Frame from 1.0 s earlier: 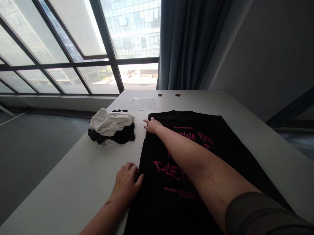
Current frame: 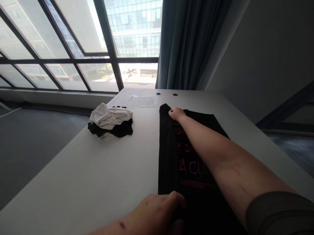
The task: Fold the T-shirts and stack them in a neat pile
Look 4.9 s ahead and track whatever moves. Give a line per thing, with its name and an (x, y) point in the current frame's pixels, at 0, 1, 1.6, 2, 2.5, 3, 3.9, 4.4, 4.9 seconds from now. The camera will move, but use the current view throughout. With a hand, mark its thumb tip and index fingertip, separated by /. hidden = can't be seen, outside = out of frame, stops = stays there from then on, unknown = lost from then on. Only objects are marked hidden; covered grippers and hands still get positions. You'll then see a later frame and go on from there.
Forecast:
black T-shirt with pink lettering: (189, 164) (198, 167) (206, 171) (211, 180) (212, 171) (198, 168) (208, 168) (195, 167) (195, 168)
left hand: (171, 224)/(180, 207) outside/(195, 201) outside outside (176, 124)/(171, 117) (174, 116)/(171, 112) (149, 156)/(152, 147) (148, 161)/(152, 152) (147, 166)/(152, 156)
right hand: (169, 112)/(169, 114) (176, 134)/(175, 127) (192, 195)/(183, 189) (198, 225)/(189, 218) outside/(196, 234) outside/(195, 230) (224, 177)/(215, 174) (215, 131)/(216, 129) unknown

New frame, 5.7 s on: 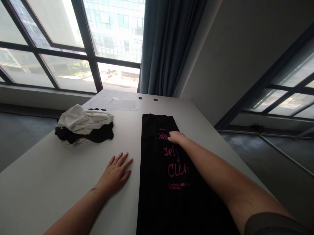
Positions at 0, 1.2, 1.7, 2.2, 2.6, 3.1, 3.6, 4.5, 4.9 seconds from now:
black T-shirt with pink lettering: (172, 166) (169, 171) (170, 175) (169, 174) (168, 174) (167, 170) (165, 165) (163, 164) (166, 168)
right hand: (167, 138)/(170, 137) (210, 208)/(206, 205) outside/(209, 227) (185, 234)/outside outside (173, 144)/(172, 145) (162, 123)/(164, 120) (166, 132)/(166, 128) (180, 185)/(176, 171)

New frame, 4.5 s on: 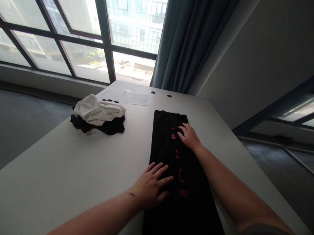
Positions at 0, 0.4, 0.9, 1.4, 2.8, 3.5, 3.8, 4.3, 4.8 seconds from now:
black T-shirt with pink lettering: (174, 166) (177, 171) (177, 171) (177, 171) (177, 171) (166, 168) (166, 170) (168, 170) (176, 172)
left hand: (168, 195)/(174, 178) (167, 192)/(176, 178) outside/(176, 200) outside/(177, 204) (170, 202)/(171, 200) (182, 121)/(178, 120) (180, 120)/(178, 117) (181, 119)/(182, 116) (156, 154)/(159, 144)
right hand: (179, 132)/(179, 127) (191, 193)/(187, 176) (187, 227)/(179, 200) (182, 225)/(177, 197) (205, 192)/(198, 179) (194, 156)/(191, 147) (194, 156)/(191, 147) (193, 157)/(191, 147) (191, 159)/(188, 148)

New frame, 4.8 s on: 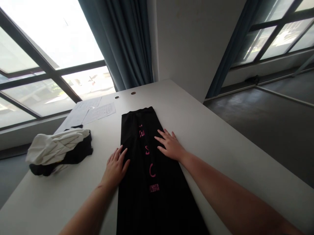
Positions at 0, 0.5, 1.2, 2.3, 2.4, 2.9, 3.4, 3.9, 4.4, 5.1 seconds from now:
black T-shirt with pink lettering: (150, 164) (150, 164) (150, 164) (145, 149) (146, 148) (145, 148) (143, 149) (144, 154) stops
left hand: (126, 158)/(126, 148) (113, 230)/(119, 206) (113, 224)/(127, 214) (126, 159)/(124, 157) (124, 161)/(123, 154) (119, 167)/(118, 159) (116, 188)/(116, 177) (117, 205)/(119, 198) (131, 183)/(133, 177) (134, 176)/(137, 160)
right hand: (159, 146)/(154, 137) (169, 172)/(161, 166) outside/(183, 220) (165, 148)/(164, 145) (166, 150)/(164, 144) (171, 151)/(169, 141) (178, 172)/(177, 163) (182, 185)/(179, 180) (164, 170)/(161, 163) (166, 163)/(164, 147)

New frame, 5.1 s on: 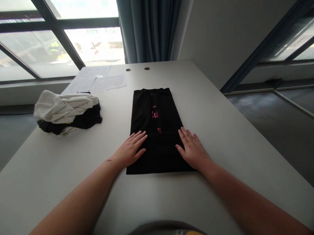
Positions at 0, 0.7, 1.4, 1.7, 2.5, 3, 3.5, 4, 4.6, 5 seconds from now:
left hand: (146, 149)/(149, 136) (132, 138)/(134, 132) (128, 115)/(129, 110) (128, 116)/(129, 112) (128, 115)/(129, 111) (127, 114)/(128, 111) (126, 113)/(127, 111) (124, 113)/(124, 112) (120, 113)/(120, 113) (119, 114)/(119, 114)
right hand: (177, 144)/(178, 129) (185, 135)/(182, 131) (184, 115)/(183, 110) (184, 117)/(183, 111) (184, 116)/(181, 113) (186, 119)/(185, 123) (184, 114)/(182, 109) (188, 112)/(187, 110) (197, 110)/(196, 111) (198, 111)/(197, 112)

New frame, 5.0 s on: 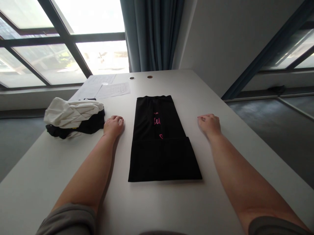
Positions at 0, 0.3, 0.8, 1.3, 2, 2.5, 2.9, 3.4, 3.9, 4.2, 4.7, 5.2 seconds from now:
left hand: (122, 120)/(122, 119) (122, 120)/(123, 120) (120, 124)/(121, 123) (120, 127)/(120, 125) (120, 132)/(119, 128) (122, 134)/(122, 132) (125, 133)/(127, 132) (128, 131)/(131, 130) (130, 128)/(133, 126) (130, 124)/(132, 121) (123, 120)/(123, 118) (128, 121)/(127, 117)
right hand: (200, 118)/(198, 119) (200, 119)/(198, 117) (200, 120)/(198, 118) (202, 122)/(201, 122) (206, 130)/(205, 131) (205, 127)/(203, 128) (202, 128)/(200, 129) (200, 130)/(197, 132) (208, 129)/(205, 131) (210, 128)/(208, 130) (211, 129)/(208, 130) (198, 125)/(198, 123)

